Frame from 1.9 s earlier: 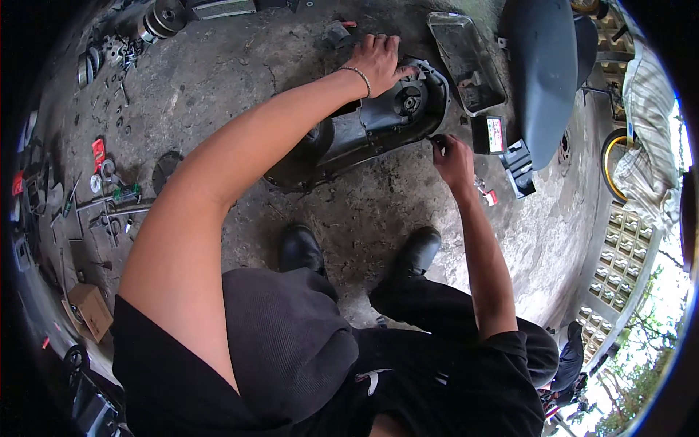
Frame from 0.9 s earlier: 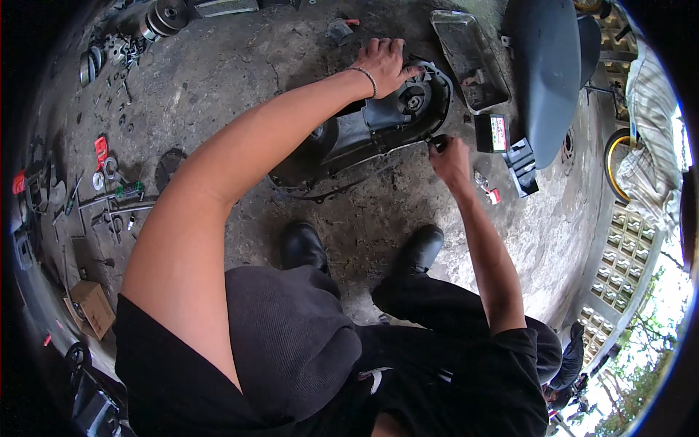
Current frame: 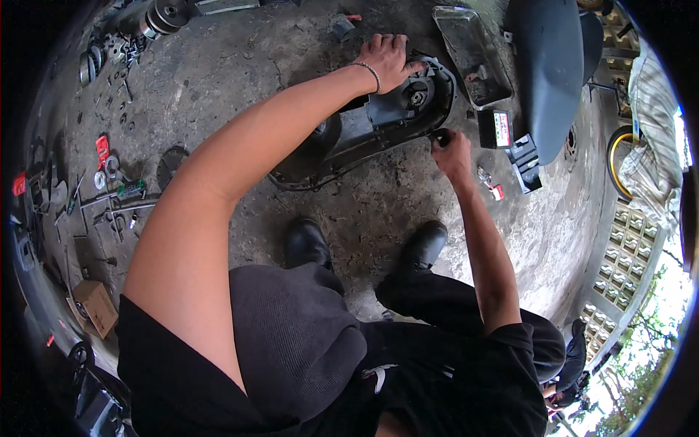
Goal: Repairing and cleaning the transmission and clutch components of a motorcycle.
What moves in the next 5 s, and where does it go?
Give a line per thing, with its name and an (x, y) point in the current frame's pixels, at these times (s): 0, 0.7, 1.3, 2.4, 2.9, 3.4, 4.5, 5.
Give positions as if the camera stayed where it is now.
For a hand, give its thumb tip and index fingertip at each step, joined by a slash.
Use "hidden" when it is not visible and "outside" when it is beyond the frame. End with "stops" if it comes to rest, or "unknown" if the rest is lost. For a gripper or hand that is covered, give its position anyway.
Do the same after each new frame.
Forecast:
thin black cover gasket: (360, 128) (361, 127) (364, 127) (354, 120) (352, 120) (350, 120) (352, 124) (347, 121)
small dark cleaning rag: (439, 137) (429, 143) (455, 119) (437, 122) (437, 122) (437, 123) (462, 135) (423, 147)
left hand: (423, 70)/(398, 45) (424, 71)/(402, 42) (436, 77)/(431, 72) (336, 64)/(313, 55) (339, 67)/(306, 56) (339, 68)/(302, 55) (340, 71)/(305, 60) (308, 52)/(306, 56)
right hand: (435, 145)/(434, 139) (420, 151)/(422, 154) (446, 122)/(446, 128) (445, 129)/(444, 129) (446, 127)/(442, 126) (442, 129)/(439, 126) (455, 140)/(452, 145) (425, 147)/(420, 145)

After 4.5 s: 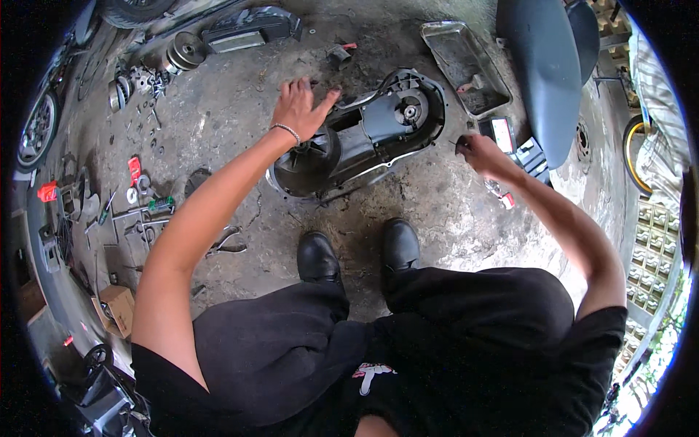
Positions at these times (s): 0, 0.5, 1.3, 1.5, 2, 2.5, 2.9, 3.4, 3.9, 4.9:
small dark cleaning rag: (462, 144) (428, 161) (421, 159) (416, 162) (389, 175) (397, 168) (378, 178) (366, 185) (343, 198) (365, 212)
left hand: (337, 95)/(307, 88) (306, 81)/(307, 84) (305, 78)/(313, 83) (312, 81)/(315, 87) (326, 104)/(312, 94) (325, 100)/(313, 88) (327, 102)/(316, 90) (330, 101)/(314, 85) (331, 101)/(319, 88) (342, 145)/(344, 135)
right hand: (455, 149)/(453, 155) (429, 160)/(425, 159) (412, 172)/(409, 167) (416, 168)/(413, 164) (397, 176)/(395, 172) (390, 177)/(389, 177) (380, 177)/(378, 181) (359, 189)/(357, 192) (342, 204)/(343, 207) (363, 206)/(364, 221)

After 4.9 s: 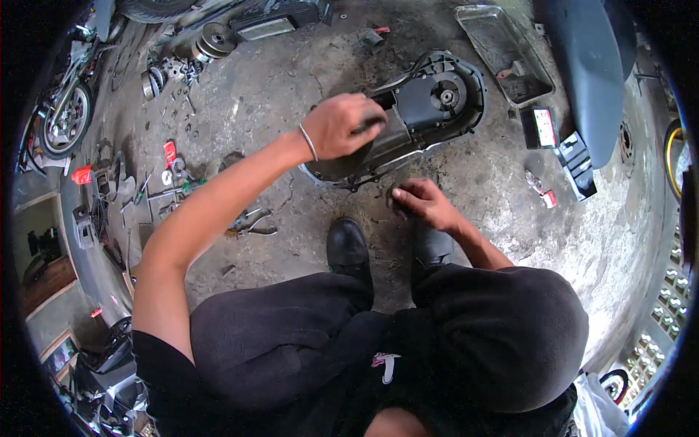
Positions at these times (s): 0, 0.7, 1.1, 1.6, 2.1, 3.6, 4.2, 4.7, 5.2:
small dark cleaning rag: (398, 200) (389, 192) (368, 185) (361, 183) (359, 182) (386, 180) (398, 181) (406, 175) (414, 177)
left hand: (373, 129)/(376, 119) (339, 188)/(346, 178) (332, 198)/(341, 185) (330, 198)/(339, 185) (325, 201)/(340, 184) (332, 193)/(347, 175) (372, 153)/(377, 171) (373, 158)/(374, 176) (350, 117)/(351, 121)
right hand: (395, 193)/(396, 209) (389, 199)/(394, 198) (366, 193)/(375, 188) (363, 191)/(370, 187) (365, 191)/(368, 184) (383, 184)/(389, 186) (402, 184)/(399, 181) (414, 184)/(406, 173) (420, 185)/(415, 175)

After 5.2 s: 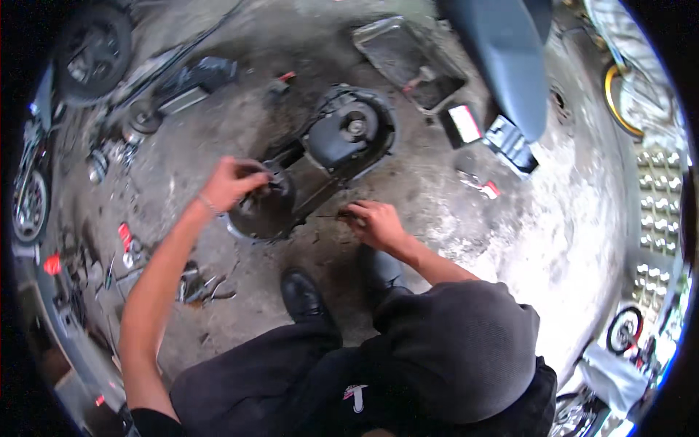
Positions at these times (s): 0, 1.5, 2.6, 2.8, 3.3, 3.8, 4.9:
thin black cover gasket: (308, 173) (305, 159) (299, 174) (312, 166) stops
small dark cleaning rag: (347, 214) hidden hidden (359, 213) (359, 218) (363, 220) (341, 230)
left hand: (270, 177)/(273, 180) (221, 166)/(225, 177) (338, 256)/(353, 247) (289, 215)/(287, 203) (298, 253)/(302, 228) (306, 258)/(308, 231) (299, 177)/(305, 154)
right hand: (355, 220)/(348, 212) (378, 158)/(368, 153) (354, 214)/(352, 210) (359, 220)/(355, 216) (359, 225)/(357, 221) (361, 223)/(358, 219) (344, 237)/(347, 231)

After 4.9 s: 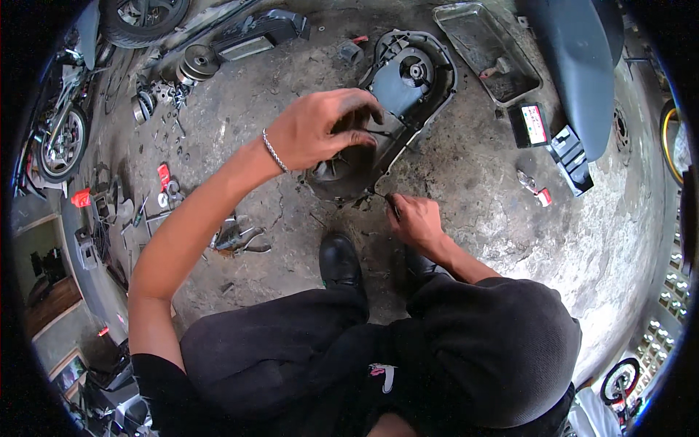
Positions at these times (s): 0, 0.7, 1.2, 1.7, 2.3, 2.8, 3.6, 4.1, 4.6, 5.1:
thin black cover gasket: (377, 131) (365, 114) (366, 115) (356, 121) (364, 113) stops
left hand: (366, 139)/(376, 116) (340, 78)/(341, 65) (339, 79)/(340, 65) (312, 81)/(320, 64) (333, 79)/(333, 64) (336, 80)/(334, 66) (332, 82)/(331, 69) stops
right hand: (394, 211)/(397, 206) (392, 211)/(394, 206) (389, 205)/(391, 199) (373, 208)/(376, 202) (385, 208)/(388, 203) (393, 206)/(388, 196) (397, 202)/(386, 198) stops

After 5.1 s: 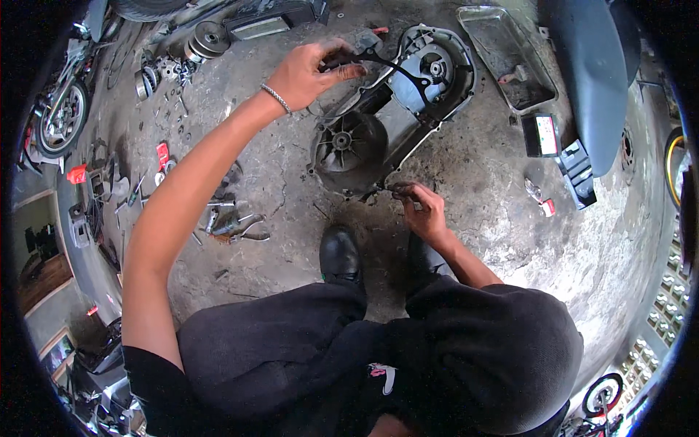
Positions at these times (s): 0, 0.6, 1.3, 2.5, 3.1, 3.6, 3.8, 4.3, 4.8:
small dark cleaning rag: (402, 191) (397, 190) (397, 193) (399, 188) (397, 193) (394, 188) (396, 192) (399, 193) (418, 186)

